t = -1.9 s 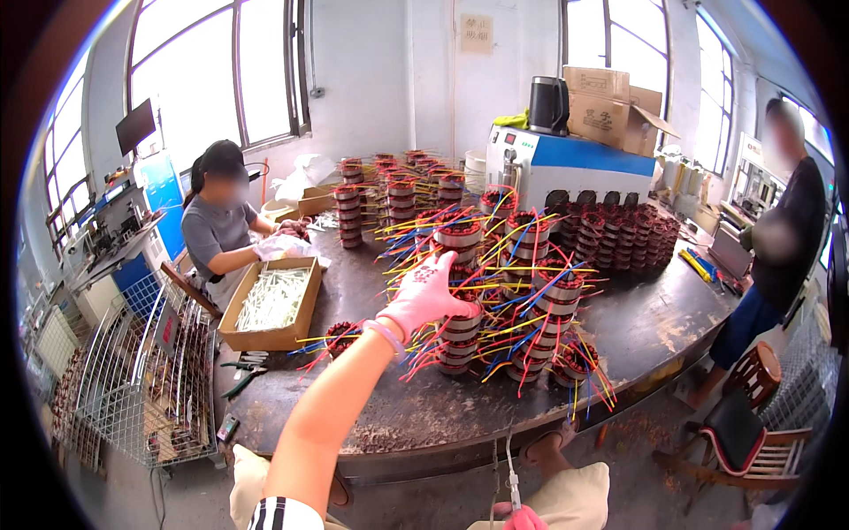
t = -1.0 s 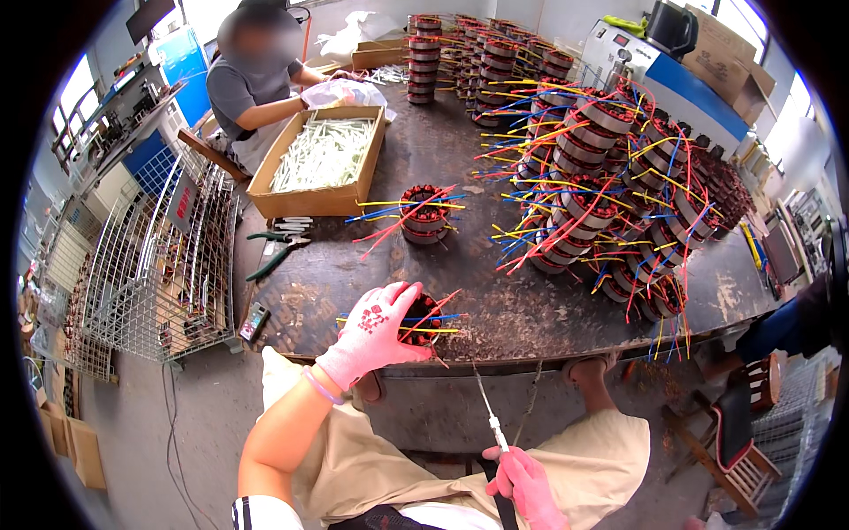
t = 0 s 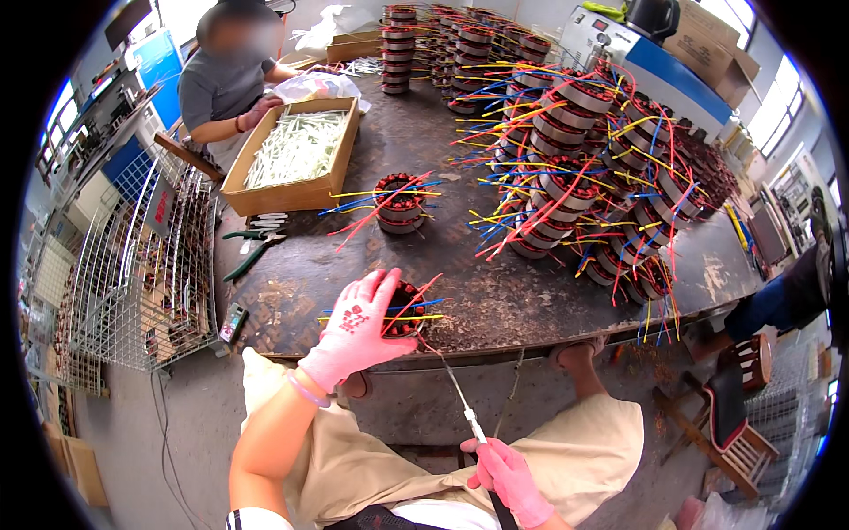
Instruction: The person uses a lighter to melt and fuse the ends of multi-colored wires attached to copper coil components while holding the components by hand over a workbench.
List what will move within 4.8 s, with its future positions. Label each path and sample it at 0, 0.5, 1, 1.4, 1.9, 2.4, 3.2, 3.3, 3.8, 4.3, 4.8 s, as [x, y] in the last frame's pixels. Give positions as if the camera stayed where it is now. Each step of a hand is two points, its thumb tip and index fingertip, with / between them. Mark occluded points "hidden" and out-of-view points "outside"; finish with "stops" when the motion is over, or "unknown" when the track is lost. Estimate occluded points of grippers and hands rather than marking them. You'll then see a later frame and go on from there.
left hand: [410, 345]/[395, 269] [393, 345]/[390, 276] stops

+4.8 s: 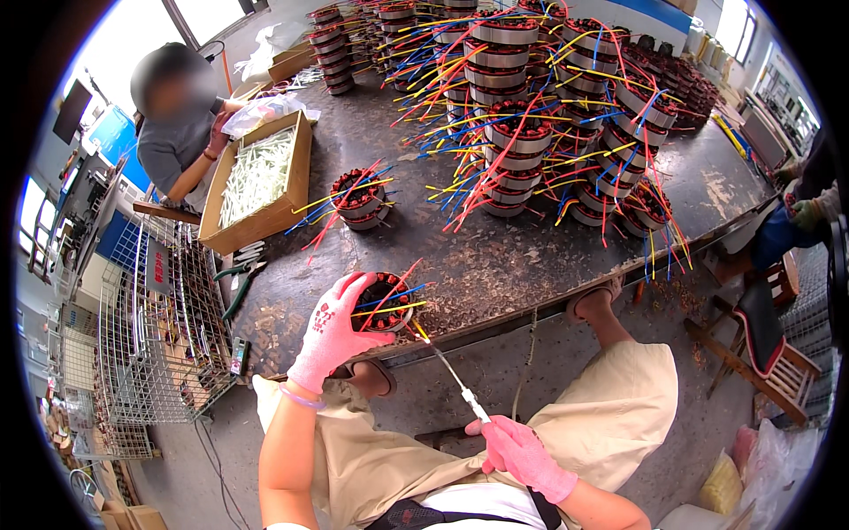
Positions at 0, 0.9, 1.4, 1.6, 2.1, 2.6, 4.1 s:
gas torch with thin metal nozzle: [474, 403] [476, 403] [473, 404] [474, 405] [479, 399] [507, 385] [523, 380]
right hand: [488, 426]/[468, 432] [488, 427]/[469, 431] [485, 428]/[465, 431] [486, 429]/[468, 433] [492, 425]/[472, 429] [522, 413]/[500, 414] [537, 403]/[512, 405]

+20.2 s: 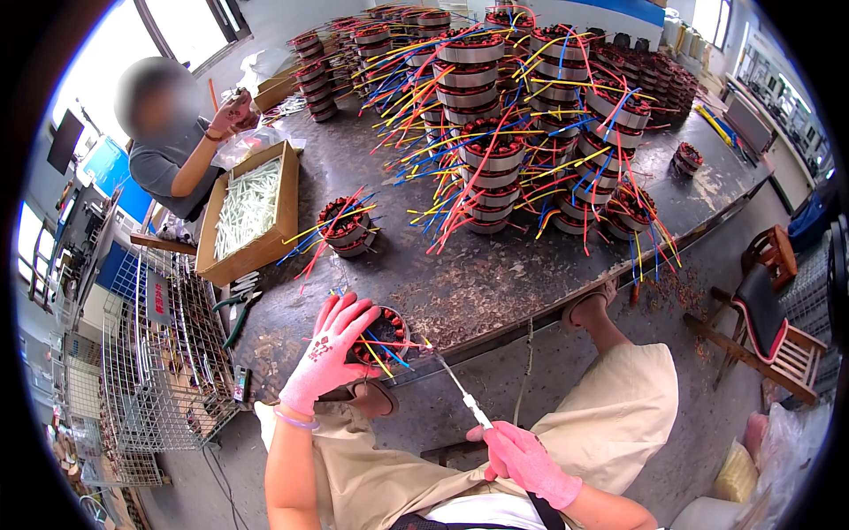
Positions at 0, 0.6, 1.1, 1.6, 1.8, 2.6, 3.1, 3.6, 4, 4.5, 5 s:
copper coil stator with colored wires: [378, 337] [378, 337] [378, 337] [378, 338] [378, 344] [323, 200] [334, 207] [338, 208] [338, 206] [341, 206] [344, 209]
gas torch with thin metal nozzle: [475, 408] [473, 407] [473, 408] [476, 408] [486, 408] [541, 387] [542, 385] [545, 387] [544, 389] [551, 392] [564, 388]

